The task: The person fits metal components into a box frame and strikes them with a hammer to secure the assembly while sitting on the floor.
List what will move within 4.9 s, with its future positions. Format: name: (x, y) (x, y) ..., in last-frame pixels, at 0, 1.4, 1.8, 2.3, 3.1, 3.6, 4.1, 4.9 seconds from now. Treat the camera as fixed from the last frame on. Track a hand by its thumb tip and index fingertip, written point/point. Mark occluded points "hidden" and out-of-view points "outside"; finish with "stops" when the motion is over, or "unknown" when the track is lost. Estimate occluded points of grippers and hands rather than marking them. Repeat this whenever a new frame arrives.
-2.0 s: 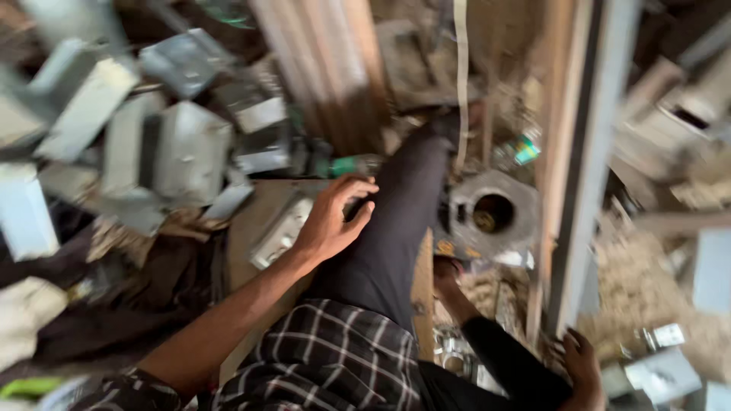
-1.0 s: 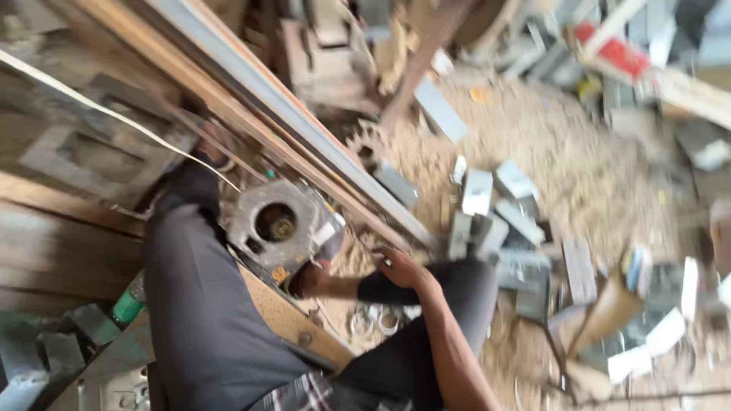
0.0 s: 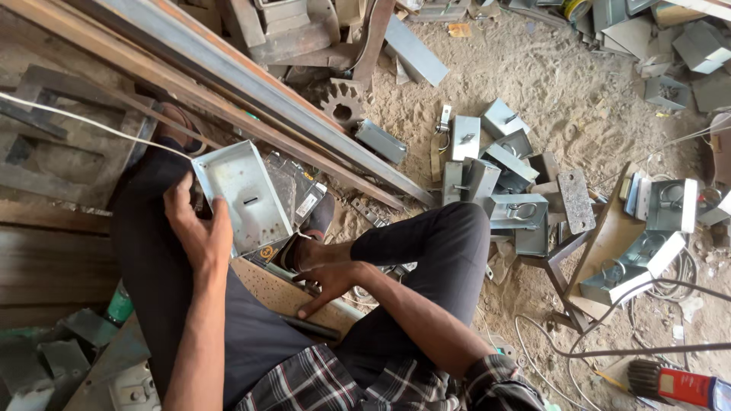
left hand: (215, 197)/(192, 171) (203, 188)/(202, 173) (205, 186)/(205, 173) (206, 186)/(203, 174) (209, 189)/(209, 173) (210, 189)/(203, 171) (219, 196)/(182, 180) (216, 195)/(193, 184)
right hand: (306, 317)/(297, 279) (293, 326)/(250, 270) (292, 329)/(250, 271) (292, 329)/(250, 270) (291, 328)/(250, 271) (292, 328)/(249, 272) (293, 328)/(253, 272) (293, 326)/(256, 271)

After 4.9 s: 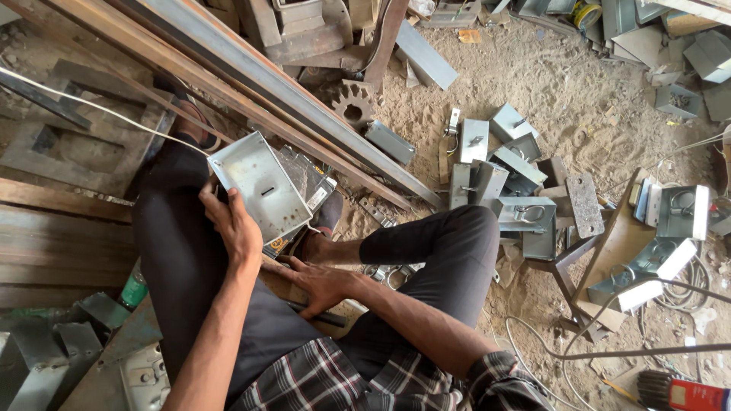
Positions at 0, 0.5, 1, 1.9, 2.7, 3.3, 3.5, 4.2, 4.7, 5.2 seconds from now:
left hand: (234, 187)/(211, 176) (238, 186)/(219, 167) (234, 185)/(217, 172) (216, 187)/(217, 170) (215, 193)/(218, 171) (222, 186)/(227, 175) (222, 186)/(225, 174) (213, 192)/(214, 176) (212, 187)/(216, 173) (76, 351)/(65, 335)
right hand: (303, 320)/(269, 264) (304, 323)/(269, 264) (304, 324)/(270, 267) (300, 326)/(262, 267) (304, 325)/(264, 267) (300, 324)/(262, 264) (299, 325)/(260, 264) (310, 242)/(307, 231) (299, 261)/(295, 242) (302, 302)/(267, 260)

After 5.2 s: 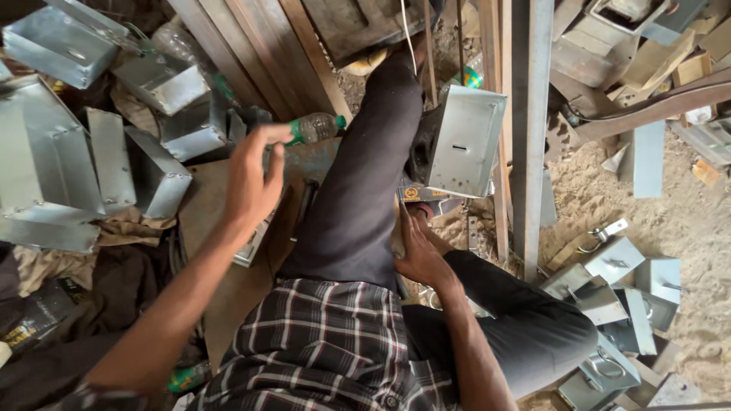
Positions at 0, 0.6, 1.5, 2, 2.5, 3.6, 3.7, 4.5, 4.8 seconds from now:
blue steel chisel: hidden hidden (474, 138) (476, 152) (486, 163) (506, 151) (505, 155) (506, 149) (494, 156)
steel hammer with dark handle: hidden (400, 228) (407, 222) (459, 255) stops
left hand: (282, 142)/(288, 126) (297, 198)/(302, 192) (474, 147)/(479, 119) (474, 156)/(476, 149) (487, 170)/(493, 163) (510, 161)/(513, 152) (510, 166)/(514, 159) (516, 162)/(515, 151) (508, 167)/(504, 167)
right hand: (397, 257)/(406, 204) (399, 238)/(415, 204) (414, 249)/(435, 245) (463, 271)/(468, 273) (459, 268)/(467, 278) stops

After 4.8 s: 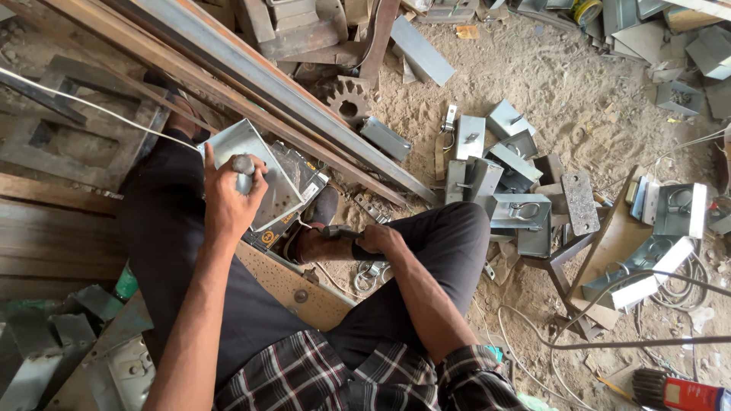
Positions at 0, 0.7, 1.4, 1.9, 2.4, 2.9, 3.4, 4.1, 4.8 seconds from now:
steel hammer with dark handle: (348, 233) (371, 179) (299, 171) (231, 160) (300, 127) (320, 122) (286, 155) (301, 206) (288, 237)
left hand: (261, 171)/(259, 173) (260, 168)/(257, 165) (260, 174)/(258, 165) (258, 174)/(249, 159) (262, 172)/(257, 162) (264, 177)/(261, 166) (265, 176)/(259, 166) (255, 170)/(238, 151) (242, 183)/(245, 180)
right hand: (357, 242)/(368, 244) (376, 191)/(386, 206) (316, 204)/(320, 206) (286, 212)/(296, 202) (331, 195)/(336, 172) (338, 200)/(331, 196) (324, 205)/(323, 191) (317, 241)/(321, 226) (304, 259)/(306, 234)

